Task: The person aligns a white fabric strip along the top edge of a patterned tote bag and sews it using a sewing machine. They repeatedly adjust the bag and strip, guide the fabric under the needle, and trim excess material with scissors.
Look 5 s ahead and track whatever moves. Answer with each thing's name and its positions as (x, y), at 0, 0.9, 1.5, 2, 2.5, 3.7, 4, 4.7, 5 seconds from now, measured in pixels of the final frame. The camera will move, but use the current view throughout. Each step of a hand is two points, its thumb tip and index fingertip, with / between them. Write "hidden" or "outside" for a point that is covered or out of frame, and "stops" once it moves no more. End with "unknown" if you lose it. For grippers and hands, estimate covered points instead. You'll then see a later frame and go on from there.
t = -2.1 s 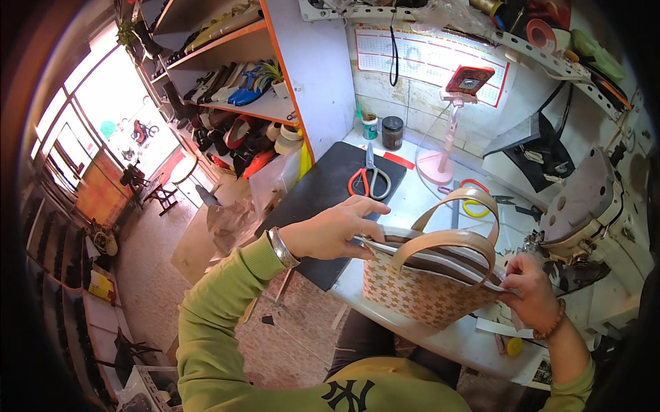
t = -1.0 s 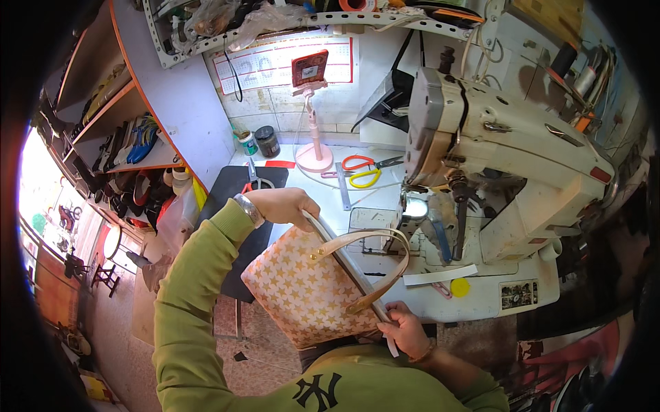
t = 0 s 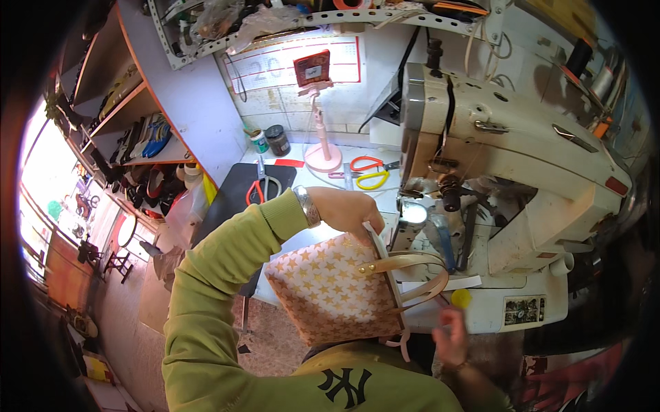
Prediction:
star-patterned tote bag with white strip: (335, 289) (327, 294) (334, 292) (341, 292) (318, 286) (340, 284) (343, 270) (337, 278) (336, 277)
left hand: (368, 244)/(371, 236) (355, 259)/(360, 249) (369, 234)/(381, 198) (349, 260)/(347, 247) (343, 282)/(334, 271) (326, 281)/(314, 257) (309, 251)/(300, 229) (295, 242)/(285, 211) (295, 238)/(287, 213)
right hand: (433, 328)/(440, 313) (372, 274)/(380, 258) (370, 261)/(362, 257) (372, 272)/(362, 258) (359, 272)/(344, 263) (320, 277)/(316, 257) (308, 255)/(308, 240) (447, 252)/(440, 245) (340, 235)/(337, 215)

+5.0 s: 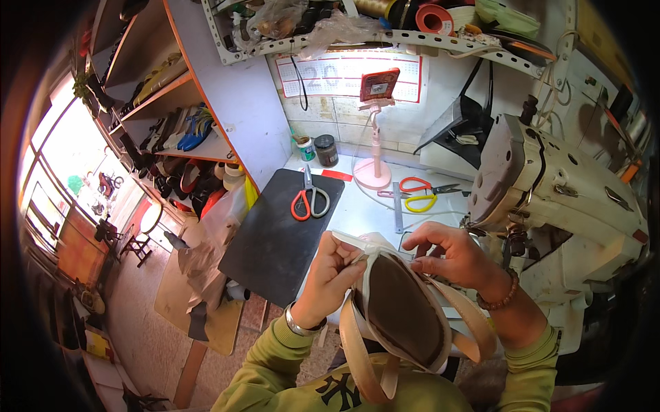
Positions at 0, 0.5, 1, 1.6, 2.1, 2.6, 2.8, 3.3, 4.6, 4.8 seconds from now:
star-patterned tote bag with white strip: (400, 307) (398, 305) (403, 304) (403, 301) (409, 305) (408, 306) (406, 306) (402, 306) (398, 287) (395, 285)
left hand: (361, 265)/(355, 239) (363, 260)/(354, 244) (377, 257)/(367, 244) (390, 256)/(376, 245) (393, 257)/(387, 227) (405, 231)/(404, 210) (402, 232)/(401, 211) (377, 254)/(381, 230) (370, 248)/(368, 224) (372, 254)/(370, 230)
right hand: (410, 267)/(406, 246) (395, 274)/(397, 244) (407, 263)/(409, 250) (403, 258)/(408, 257) (405, 258)/(411, 254) (416, 243)/(417, 240) (413, 243)/(414, 240) (391, 260)/(395, 254) (421, 332)/(402, 296) (401, 308)/(385, 279)

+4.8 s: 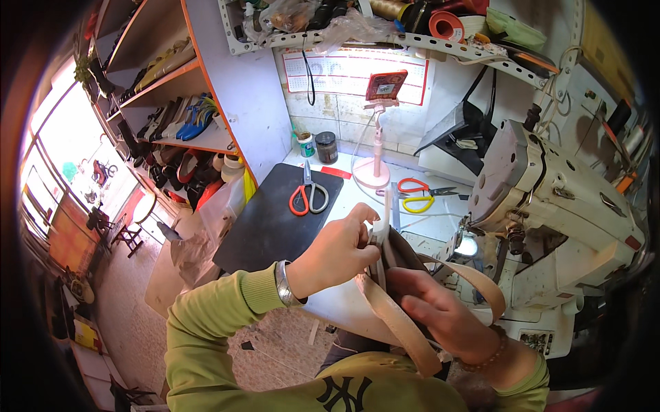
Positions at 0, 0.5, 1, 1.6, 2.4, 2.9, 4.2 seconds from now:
star-patterned tote bag with white strip: (397, 280) (377, 300) (377, 297) (399, 290) (380, 315) (376, 322) (375, 312)
left hand: (374, 249)/(373, 225) (333, 298)/(340, 267) (341, 288)/(342, 256) (361, 279)/(361, 244) (403, 277)/(406, 262) (423, 298)/(434, 282) (445, 276)/(434, 285)
right hand: (406, 301)/(388, 274) (367, 358)/(362, 321) (368, 294)/(363, 275) (363, 259)/(341, 260) (424, 295)/(402, 278) (429, 308)/(411, 296) (422, 304)/(427, 306)

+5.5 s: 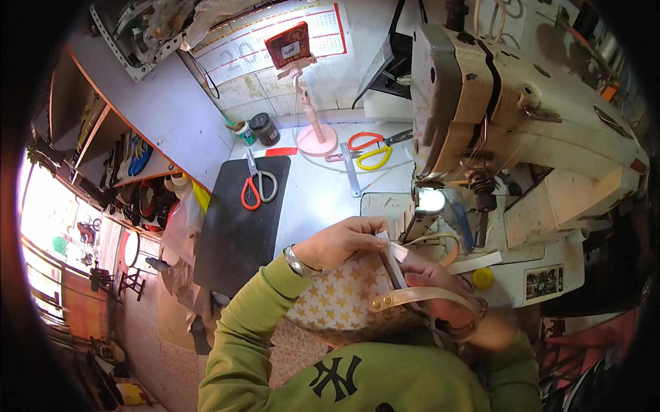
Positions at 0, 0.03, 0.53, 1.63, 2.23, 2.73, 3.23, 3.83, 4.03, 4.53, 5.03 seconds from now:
star-patterned tote bag with white strip: (345, 298) (346, 297) (345, 295) (361, 284) (352, 284) (344, 288) (321, 280) (363, 266) (362, 263) (362, 263) (357, 253)
left hand: (385, 243)/(388, 248) (384, 243)/(388, 247) (376, 237)/(384, 240) (335, 249)/(356, 210) (310, 248)/(318, 227) (342, 263)/(342, 244) (359, 215)/(361, 206) (393, 195)/(402, 193) (391, 188)/(405, 188) (397, 184)/(407, 179) (408, 168)/(414, 162)
right hand: (400, 279)/(388, 279) (401, 286)/(390, 282) (393, 313)/(383, 293) (376, 282)/(368, 265) (368, 280)/(367, 271) (366, 293)/(364, 280) (369, 269)/(352, 265) (409, 264)/(403, 265) (411, 258)/(403, 258) (412, 257)/(404, 249) (411, 251)/(401, 249)

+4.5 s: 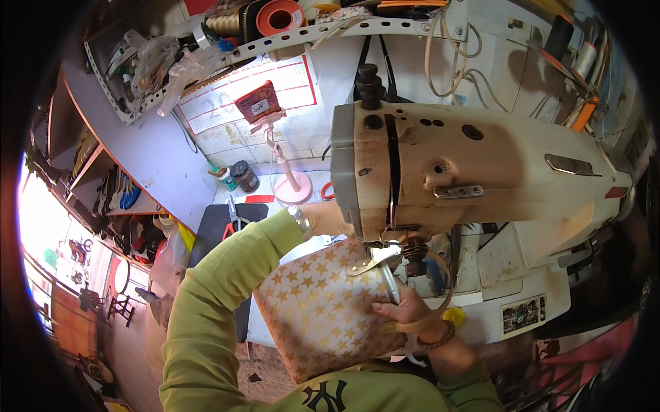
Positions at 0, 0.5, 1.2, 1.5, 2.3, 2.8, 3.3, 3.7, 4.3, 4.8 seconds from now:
star-patterned tote bag with white strip: (327, 309) (322, 301) (319, 297) (318, 298) (316, 311) (319, 305) (323, 309) (322, 312) (323, 317) (325, 319)
left hand: (359, 235)/(370, 229) (370, 220)/(378, 213) (382, 222)/(384, 206) (343, 238)/(330, 210) (333, 251)/(324, 236) (364, 272)/(349, 222) (352, 267)/(338, 262) (348, 281)/(336, 275) (354, 284)/(334, 277) (358, 274)/(342, 281)
right hand: (374, 304)/(367, 296) (372, 299)/(364, 297) (370, 300)/(363, 299) (411, 294)/(413, 276) (325, 288)/(319, 271) (378, 303)/(379, 290) (370, 276)/(363, 279) (367, 291)/(357, 292) (370, 296)/(359, 297) (371, 299)/(361, 294)

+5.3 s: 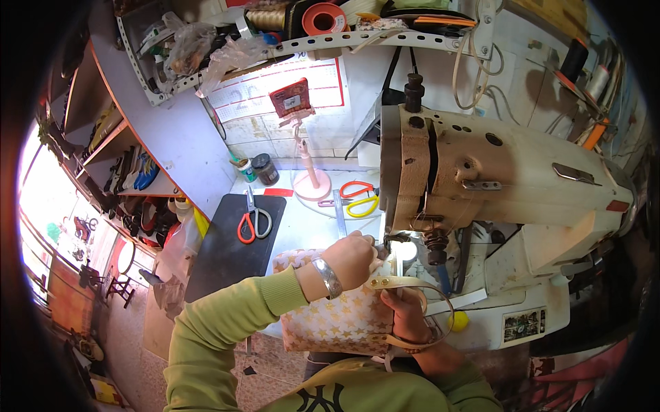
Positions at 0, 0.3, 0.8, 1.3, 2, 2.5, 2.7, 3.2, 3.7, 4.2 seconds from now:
star-patterned tote bag with white strip: (333, 309) (332, 310) (333, 304) (329, 303) (326, 287) (328, 290) (332, 290) (328, 278) (331, 281) (333, 295)
left hand: (375, 257)/(367, 261) (379, 258)/(367, 257) (373, 238)/(347, 246) (371, 253)/(343, 252) (365, 238)/(350, 230) (367, 243)/(355, 236) (366, 254)/(358, 247) (396, 351)/(392, 336) (368, 346)/(365, 326) (367, 350)/(364, 337)
right hand: (383, 292)/(374, 286) (386, 288)/(378, 281) (390, 282)/(383, 273) (390, 283)/(377, 272) (377, 289)/(368, 285) (377, 291)/(368, 287) (378, 291)/(369, 288) (383, 288)/(374, 289) (378, 305)/(367, 303) (390, 339)/(375, 330)

